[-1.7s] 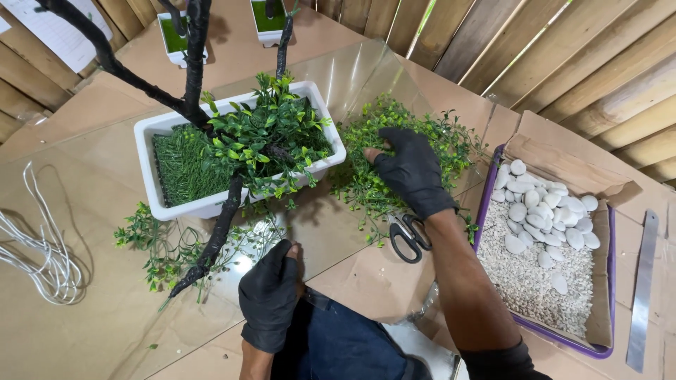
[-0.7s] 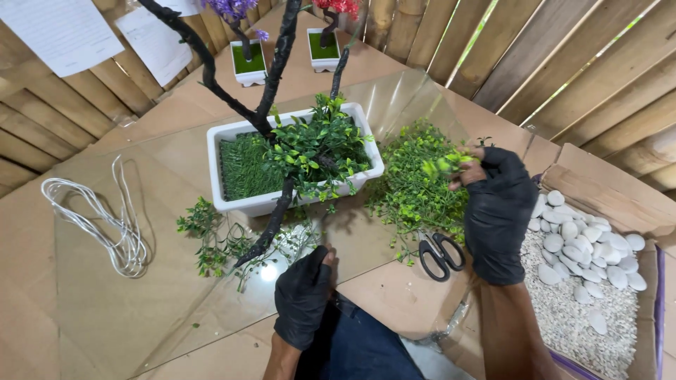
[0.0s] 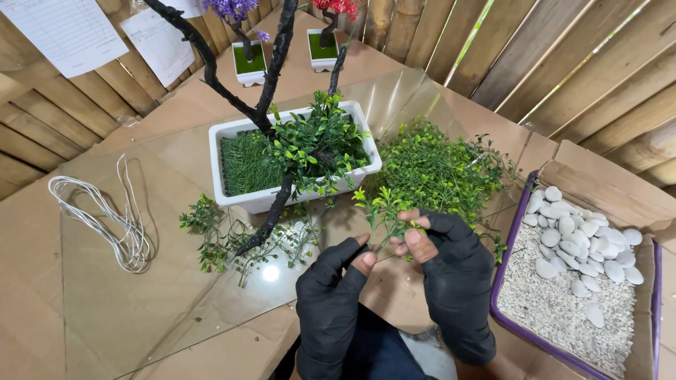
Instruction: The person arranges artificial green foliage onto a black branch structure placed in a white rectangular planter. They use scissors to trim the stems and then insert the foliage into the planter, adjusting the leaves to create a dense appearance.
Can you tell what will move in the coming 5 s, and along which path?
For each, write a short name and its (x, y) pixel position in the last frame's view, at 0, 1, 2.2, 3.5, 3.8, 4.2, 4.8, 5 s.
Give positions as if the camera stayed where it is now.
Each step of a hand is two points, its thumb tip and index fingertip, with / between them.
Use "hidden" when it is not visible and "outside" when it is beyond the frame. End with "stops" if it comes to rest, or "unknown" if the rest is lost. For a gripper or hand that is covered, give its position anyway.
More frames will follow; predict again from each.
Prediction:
light green artificial leaf sprig: (382, 213) (381, 229) (408, 143) (329, 125) (326, 122) (328, 122) (340, 126) (339, 127)
left hand: (372, 259)/(366, 238) (361, 260)/(374, 259) (206, 222)/(197, 185) (301, 141)/(303, 145) (296, 142)/(295, 151) (299, 141)/(297, 150) (292, 147)/(287, 157) (292, 148)/(287, 158)
right hand: (413, 233)/(413, 227) (383, 260)/(385, 252) (391, 169)/(390, 157) (333, 141)/(341, 128) (332, 135)/(343, 118) (331, 133)/(339, 119) (349, 139)/(358, 127) (349, 138)/(357, 126)

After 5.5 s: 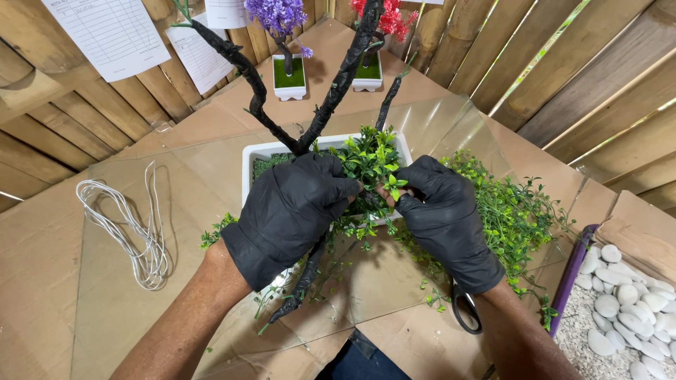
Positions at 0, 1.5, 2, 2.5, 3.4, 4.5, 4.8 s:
left hand: (335, 188)/(327, 200) (349, 183)/(337, 199) (353, 177)/(339, 193) (353, 177)/(343, 188) (363, 171)/(355, 178) (359, 176)/(356, 177) (362, 173)/(359, 172)
right hand: (389, 188)/(397, 176) (400, 176)/(405, 172) (386, 185)/(393, 166) (381, 183)/(387, 163) (384, 184)/(389, 164) (381, 184)/(387, 169) (381, 182)/(386, 169)

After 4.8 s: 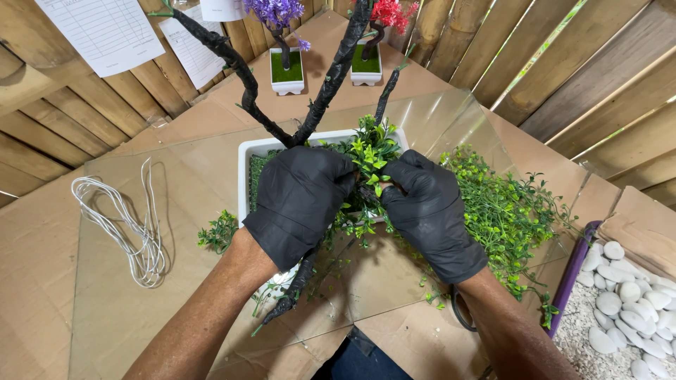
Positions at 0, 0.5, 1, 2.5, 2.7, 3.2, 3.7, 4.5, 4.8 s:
left hand: (361, 170)/(358, 169) (361, 168)/(360, 163) (365, 162)/(364, 156) (308, 225)/(316, 203) (242, 262)/(237, 241) (326, 326)/(325, 308) (328, 318)/(329, 302) (322, 311)/(324, 305) (322, 312)/(324, 305)
right hand: (381, 178)/(386, 165) (384, 180)/(386, 166) (381, 178)/(385, 163) (442, 225)/(442, 211) (435, 271)/(432, 264) (394, 304)/(392, 293) (390, 311)/(386, 300) stops

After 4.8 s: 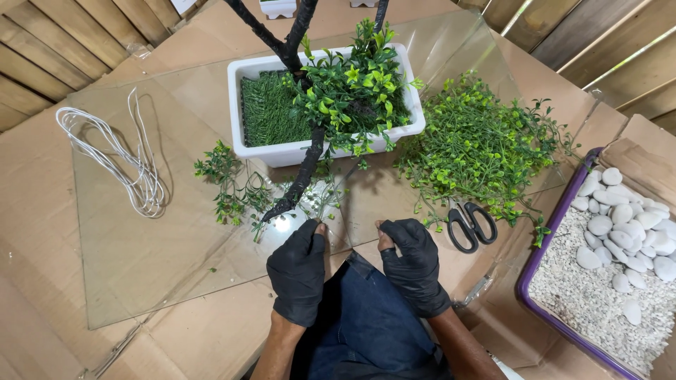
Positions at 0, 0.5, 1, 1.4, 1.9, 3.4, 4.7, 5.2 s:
dark green artificial leaf sprig: (255, 196) (255, 196) (255, 196) (260, 192) (261, 191) (338, 244) (389, 299) (383, 280)
left hand: (320, 231)/(322, 226) (320, 241)/(318, 228) (243, 199)/(233, 191) (252, 184)/(240, 188) (248, 187)/(242, 185) (314, 247)/(304, 216) (353, 284)/(375, 285) (364, 289)/(366, 279)
right hand: (385, 231)/(380, 222) (384, 233)/(381, 224) (378, 233)/(379, 224) (375, 234)/(379, 222) (373, 234)/(379, 224) (379, 234)/(371, 225) (390, 287)/(377, 275) (387, 292)/(389, 266)

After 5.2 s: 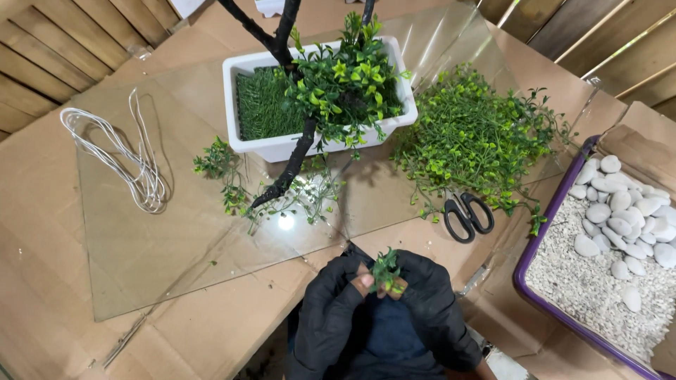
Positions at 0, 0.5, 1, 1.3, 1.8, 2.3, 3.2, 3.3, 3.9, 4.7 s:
dark green artificial leaf sprig: (386, 271) (372, 271) (371, 262) (371, 262) (366, 260) (367, 264) (370, 276) stops
left hand: (366, 280)/(368, 270) (364, 277)/(373, 268) (342, 270)/(362, 274) (372, 280)/(371, 260) (357, 270)/(361, 264) (358, 270)/(363, 264) (360, 280)/(359, 271) stops
right hand: (389, 284)/(391, 258) (385, 279)/(386, 259) (387, 269)/(389, 266) (385, 273)/(386, 270) (386, 272)/(390, 251) (388, 273)/(388, 259) (390, 284)/(383, 274) (391, 286)/(383, 275) (393, 288)/(385, 279) (392, 286)/(384, 280)

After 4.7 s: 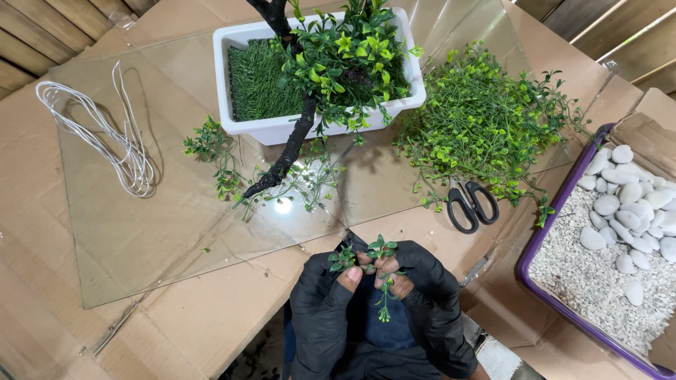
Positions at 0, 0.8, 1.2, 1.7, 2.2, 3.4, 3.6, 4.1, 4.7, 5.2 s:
dark green artificial leaf sprig: (371, 267) (371, 265) (367, 264) (364, 262) (367, 262) (392, 126) (362, 122) (338, 118) (339, 117) (342, 112)
left hand: (358, 272)/(353, 262) (357, 269)/(354, 260) (355, 268)/(354, 258) (349, 265)/(347, 258) (350, 265)/(348, 258) (344, 80)/(368, 58) (341, 74)/(357, 59) (330, 96)/(342, 63) (331, 80)/(327, 96) (327, 77)/(327, 81)
right hand: (390, 277)/(383, 270) (390, 280)/(385, 268) (386, 278)/(381, 269) (383, 281)/(383, 266) (381, 282)/(388, 260) (409, 124)/(416, 117) (387, 123)/(393, 122) (343, 136)/(356, 122) (351, 123)/(359, 112) (351, 132)/(367, 115)

